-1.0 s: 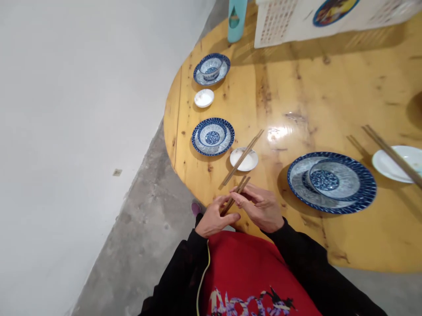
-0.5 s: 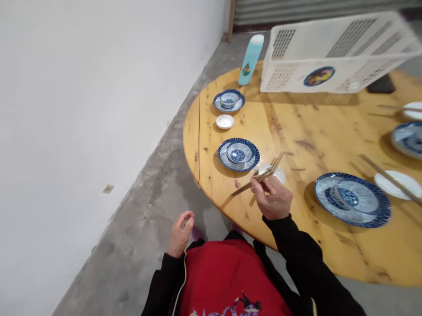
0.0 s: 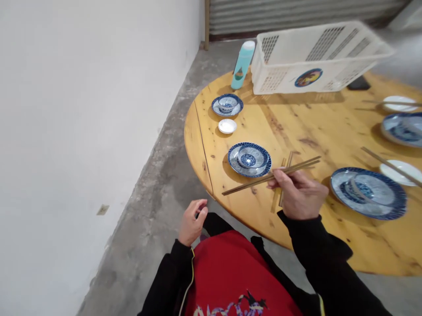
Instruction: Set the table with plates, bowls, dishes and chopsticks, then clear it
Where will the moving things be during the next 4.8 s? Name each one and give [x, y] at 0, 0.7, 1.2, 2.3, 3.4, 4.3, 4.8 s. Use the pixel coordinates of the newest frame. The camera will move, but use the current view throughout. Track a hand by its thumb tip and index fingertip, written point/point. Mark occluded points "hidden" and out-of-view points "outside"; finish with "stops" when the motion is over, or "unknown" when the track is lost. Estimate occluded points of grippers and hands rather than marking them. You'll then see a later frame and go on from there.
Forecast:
pair of brown wooden chopsticks: [272, 176] [213, 150] [213, 127] [226, 121] [230, 124] stops
left hand: [205, 207]/[209, 202] [189, 157]/[193, 165] [195, 133]/[197, 141] [205, 122]/[203, 132] [211, 123]/[209, 130] [212, 120]/[208, 128] [210, 123]/[207, 127]
right hand: [274, 172]/[272, 171] [218, 136]/[220, 144] [207, 113]/[206, 125] [233, 111]/[235, 118] [240, 115]/[241, 120] [242, 117]/[242, 120] [242, 119]/[242, 121]

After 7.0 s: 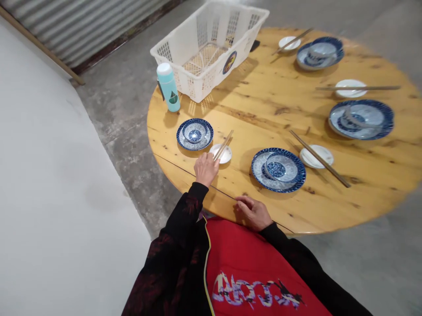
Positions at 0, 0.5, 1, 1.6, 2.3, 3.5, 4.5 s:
left hand: [217, 160]/[213, 159] [219, 154]/[215, 152] [218, 154]/[215, 152] [217, 154]/[215, 152] [213, 153]/[209, 154] [196, 201]/[199, 203] [242, 200]/[245, 202]
right hand: [237, 202]/[234, 202] [246, 201]/[243, 201] [245, 199]/[243, 201] [243, 200]/[241, 202] [243, 200]/[240, 201] [250, 222]/[247, 221] [354, 248]/[339, 245]

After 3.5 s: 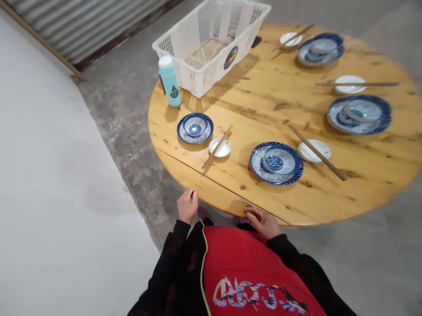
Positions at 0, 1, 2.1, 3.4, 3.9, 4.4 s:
pair of brown wooden chopsticks: [217, 147] [217, 147] [214, 144] [331, 147] outside outside
pair of brown wooden chopsticks: [317, 153] [317, 153] [317, 153] [353, 148] outside outside
left hand: [194, 193]/[197, 195] [240, 191]/[242, 194] [218, 144]/[214, 141] [359, 142]/[341, 152] outside outside
right hand: [247, 213]/[244, 214] [348, 240]/[334, 238] [354, 235]/[342, 235] [367, 180]/[344, 190] outside outside

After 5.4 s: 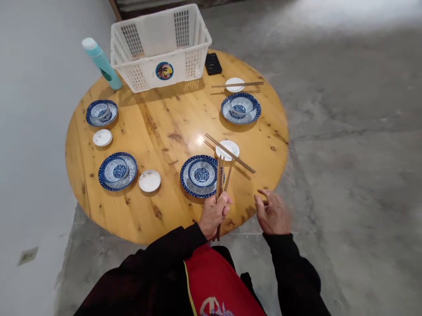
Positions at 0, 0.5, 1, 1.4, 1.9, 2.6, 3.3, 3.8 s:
pair of brown wooden chopsticks: [219, 195] [216, 188] [272, 172] [368, 163] [370, 131] [372, 59] [351, 48] [293, 65]
pair of brown wooden chopsticks: [224, 193] [219, 187] [260, 171] hidden hidden hidden hidden hidden
pair of brown wooden chopsticks: [230, 153] [227, 151] [292, 159] [381, 161] [374, 130] [403, 40] hidden hidden
left hand: [227, 190]/[230, 203] [226, 183]/[229, 194] [292, 159]/[279, 167] outside/[375, 165] [404, 118]/[374, 139] [398, 42]/[378, 69] [372, 29]/[364, 49] [294, 47]/[295, 60]
right hand: [256, 196]/[254, 192] [243, 169]/[245, 171] [301, 187]/[291, 195] [349, 202]/[331, 206] [345, 175]/[328, 180] [380, 100]/[354, 108] [331, 97]/[333, 100] [277, 74]/[268, 83]

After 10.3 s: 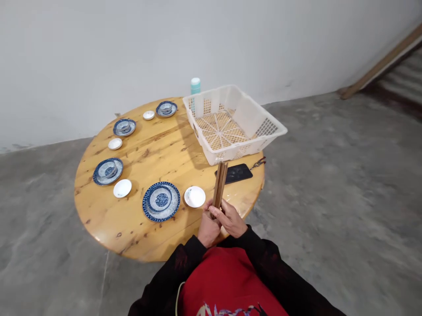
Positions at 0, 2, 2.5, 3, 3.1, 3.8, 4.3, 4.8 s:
pair of brown wooden chopsticks: [219, 190] [246, 134] [247, 135] [246, 135] [246, 135] [247, 137] [247, 137] hidden
right hand: [211, 207]/[208, 206] [246, 140]/[248, 141] [248, 139]/[249, 139] [247, 135]/[245, 133] [245, 135]/[240, 132] [246, 137]/[245, 135] [245, 133]/[246, 135] [239, 169]/[231, 170]

